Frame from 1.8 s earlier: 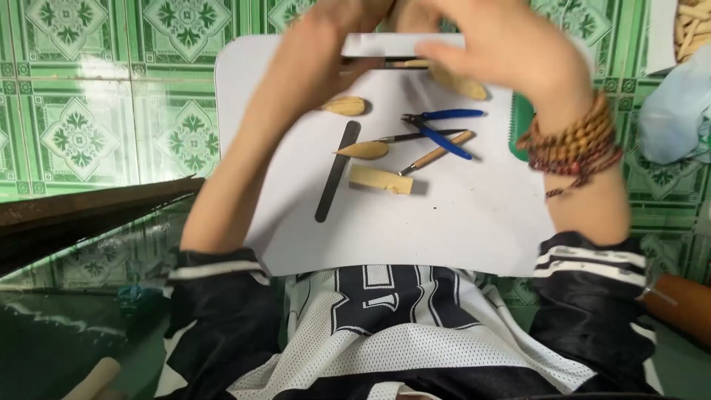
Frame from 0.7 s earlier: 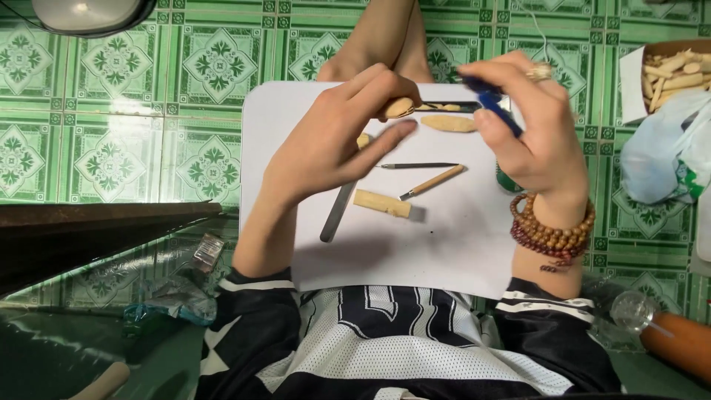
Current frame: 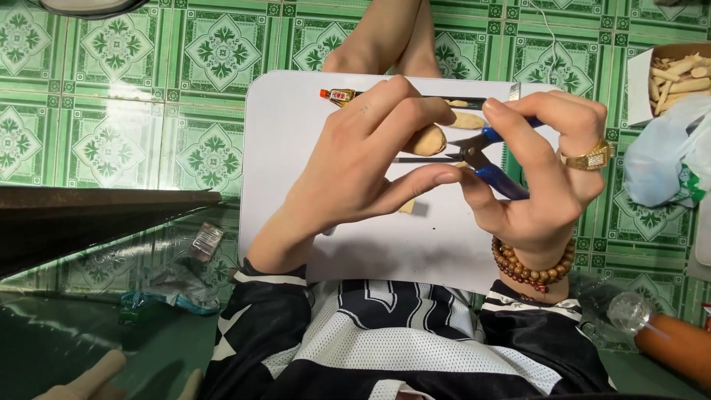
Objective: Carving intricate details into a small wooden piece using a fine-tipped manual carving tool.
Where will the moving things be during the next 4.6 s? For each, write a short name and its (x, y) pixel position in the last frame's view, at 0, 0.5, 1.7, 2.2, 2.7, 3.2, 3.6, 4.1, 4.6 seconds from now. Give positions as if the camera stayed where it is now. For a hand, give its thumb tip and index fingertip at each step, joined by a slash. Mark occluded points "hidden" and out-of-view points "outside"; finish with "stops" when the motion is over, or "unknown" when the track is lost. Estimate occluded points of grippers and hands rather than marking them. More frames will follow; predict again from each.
teardrop-shaped wooden piece: (425, 140) (422, 142) (427, 133) (427, 134) (424, 133) (425, 137) (422, 144) (392, 138) (381, 130)
blue-handled flush cutters: (489, 153) (485, 156) (480, 154) (480, 153) (481, 153) (487, 156) (526, 162) hidden hidden
left hand: (454, 172)/(444, 120) (452, 173)/(446, 113) (457, 156)/(439, 101) (459, 162)/(441, 101) (456, 161)/(427, 102) (454, 163)/(433, 108) (452, 169)/(433, 119) (419, 155)/(405, 113) (403, 147)/(393, 107)
right hand: (470, 178)/(489, 104) (471, 189)/(493, 106) (463, 179)/(497, 104) (463, 184)/(494, 99) (469, 182)/(489, 105) (470, 185)/(503, 107) (518, 173)/(536, 141) (428, 119)/(442, 133) (438, 127)/(452, 135)

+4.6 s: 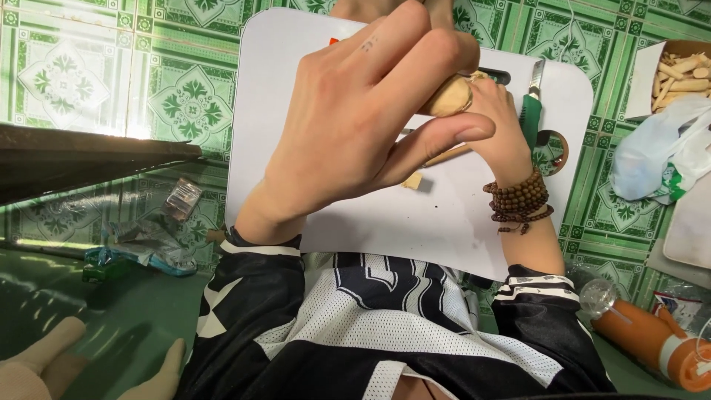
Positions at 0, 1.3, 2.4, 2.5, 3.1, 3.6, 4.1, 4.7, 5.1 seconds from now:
teardrop-shaped wooden piece: (449, 96) (429, 105) (466, 160) (466, 162) (464, 167) (467, 161) (471, 160) (467, 170) (466, 195)
black-handled fine carving tool: hidden (405, 133) (528, 186) (524, 190) (505, 186) (511, 180) (511, 176) (571, 169) (548, 184)
left hand: (484, 122)/(457, 67) (481, 136)/(446, 89) (505, 231)/(463, 153) (509, 229)/(462, 152) (513, 213)/(436, 151) (523, 197)/(440, 150) (520, 195)/(449, 146) (513, 215)/(490, 152) (509, 239)/(504, 189)
right hand: (454, 97)/(468, 108) (429, 140)/(435, 133) (514, 191)/(511, 151) (511, 194)/(505, 152) (501, 197)/(479, 150) (501, 197)/(498, 137) (498, 191)/(508, 138) (542, 181)/(545, 134) (530, 188)/(529, 147)

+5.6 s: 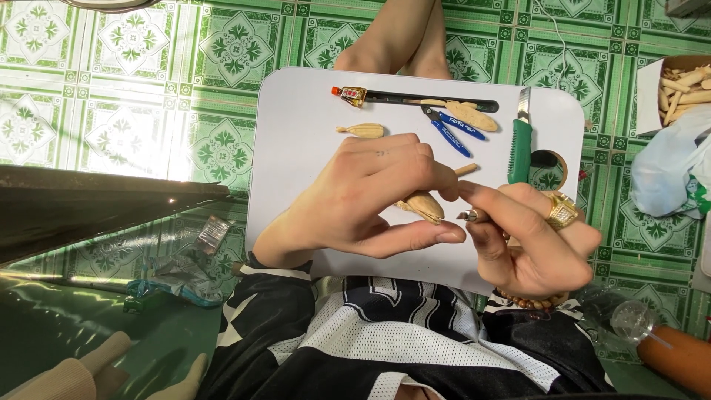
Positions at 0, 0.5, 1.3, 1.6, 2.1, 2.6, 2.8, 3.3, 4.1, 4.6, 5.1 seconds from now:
teardrop-shaped wooden piece: (423, 204) (428, 201) (433, 210) (437, 221) (450, 228) (454, 237) (452, 235) (457, 238) (460, 235) (459, 236) (458, 225)
black-handled fine carving tool: (475, 216) (467, 215) (466, 222) (469, 232) hidden hidden hidden hidden (487, 263) (487, 256) (487, 250)
left hand: (464, 237)/(453, 197) (465, 230)/(439, 189) (460, 236)/(433, 195) (451, 244)/(456, 198) (464, 245)/(461, 208) (470, 256)/(460, 221) (470, 250)/(461, 217) (476, 258)/(464, 222) (476, 263)/(477, 216) (475, 257)/(470, 217) (478, 254)/(470, 209)
right hand: (479, 216)/(481, 189) (476, 219)/(462, 181) (475, 228)/(458, 185) (474, 238)/(462, 200) (475, 278)/(468, 216) (477, 278)/(473, 222) (481, 261)/(467, 226) (480, 273)/(472, 219) (486, 269)/(488, 221) (481, 274)/(468, 218) (483, 265)/(495, 223)

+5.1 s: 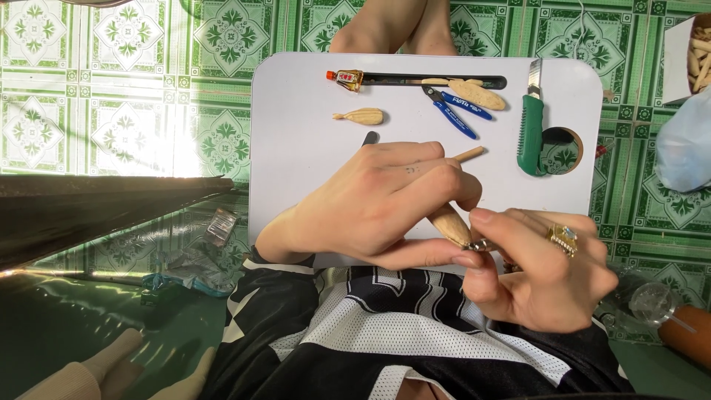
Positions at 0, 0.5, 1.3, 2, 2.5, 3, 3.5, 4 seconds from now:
teardrop-shaped wooden piece: (448, 223) (438, 209) (437, 196) (432, 174) (423, 170) (422, 184) (422, 184) (423, 190)
black-handled fine carving tool: (483, 246) (470, 226) (476, 210) (478, 186) (512, 198) (478, 195) (478, 193) (475, 199)
left hand: (468, 255)/(462, 204) (473, 244)/(440, 187) (472, 220)/(427, 174) (459, 196)/(425, 164) (455, 196)/(407, 167) (457, 209)/(413, 174) (457, 208)/(413, 173) (456, 214)/(416, 179)
right hand: (478, 263)/(493, 216) (481, 236)/(471, 198) (489, 227)/(474, 179) (487, 204)/(478, 150) (509, 204)/(498, 166) (484, 208)/(482, 168) (485, 208)/(481, 165) (485, 209)/(475, 174)

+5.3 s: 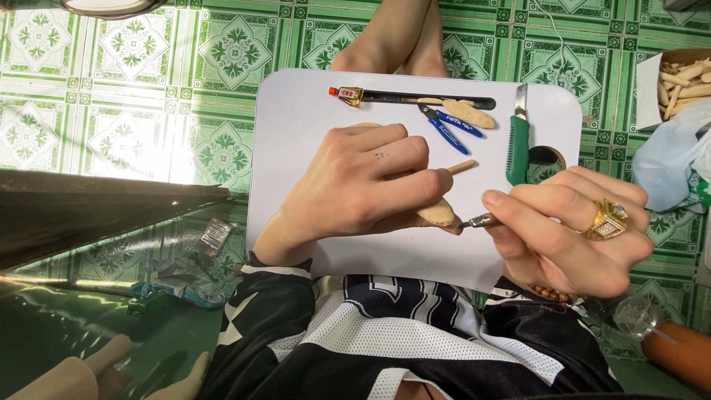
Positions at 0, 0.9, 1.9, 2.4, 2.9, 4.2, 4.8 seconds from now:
teardrop-shaped wooden piece: (435, 211) (437, 197) (435, 172) (415, 142) (437, 148) (464, 151) (461, 149)
black-handled fine carving tool: (487, 221) (476, 201) (476, 177) (530, 167) (529, 168) (525, 174) (516, 164)
left hand: (460, 211)/(430, 184) (465, 207)/(427, 175) (461, 197)/(453, 168) (444, 168)/(444, 146) (451, 182)/(473, 127) (465, 164)/(479, 124) (468, 156)/(471, 123)
right hand: (503, 231)/(490, 193) (477, 207)/(477, 175) (467, 191)/(476, 143) (516, 159)/(526, 130) (484, 168)/(501, 140) (474, 157)/(495, 151) (470, 154)/(488, 149)

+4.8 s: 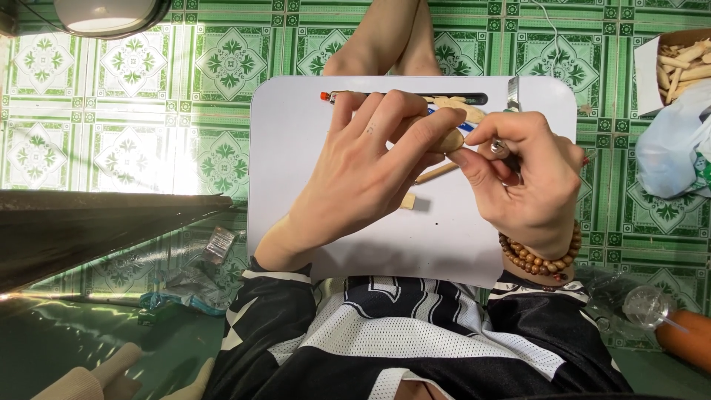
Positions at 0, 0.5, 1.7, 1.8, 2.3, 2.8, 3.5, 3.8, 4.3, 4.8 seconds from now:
teardrop-shaped wooden piece: (447, 140) (444, 139) (443, 136) (442, 135) (432, 137) (428, 143) (427, 131) (429, 130) (430, 134) (426, 157)
black-handled fine carving tool: (504, 152) (500, 153) (511, 163) (506, 165) (483, 151) (468, 164) (468, 143) (466, 139) (463, 142) (507, 166)
left hand: (454, 147)/(455, 114) (437, 134)/(446, 113) (439, 127)/(445, 107) (435, 126)/(444, 106) (422, 149)/(431, 129) (431, 157)/(436, 141) (428, 140)/(430, 128) (433, 138)/(432, 123) (434, 142)/(433, 124) (425, 163)/(433, 153)
right hand: (457, 145)/(476, 139) (456, 142)/(476, 139) (456, 147)/(475, 132) (458, 144)/(475, 130) (447, 140)/(465, 130) (432, 160)/(456, 148) (430, 138)/(458, 126) (427, 139)/(456, 125) (427, 142)/(457, 127) (457, 161)/(466, 140)

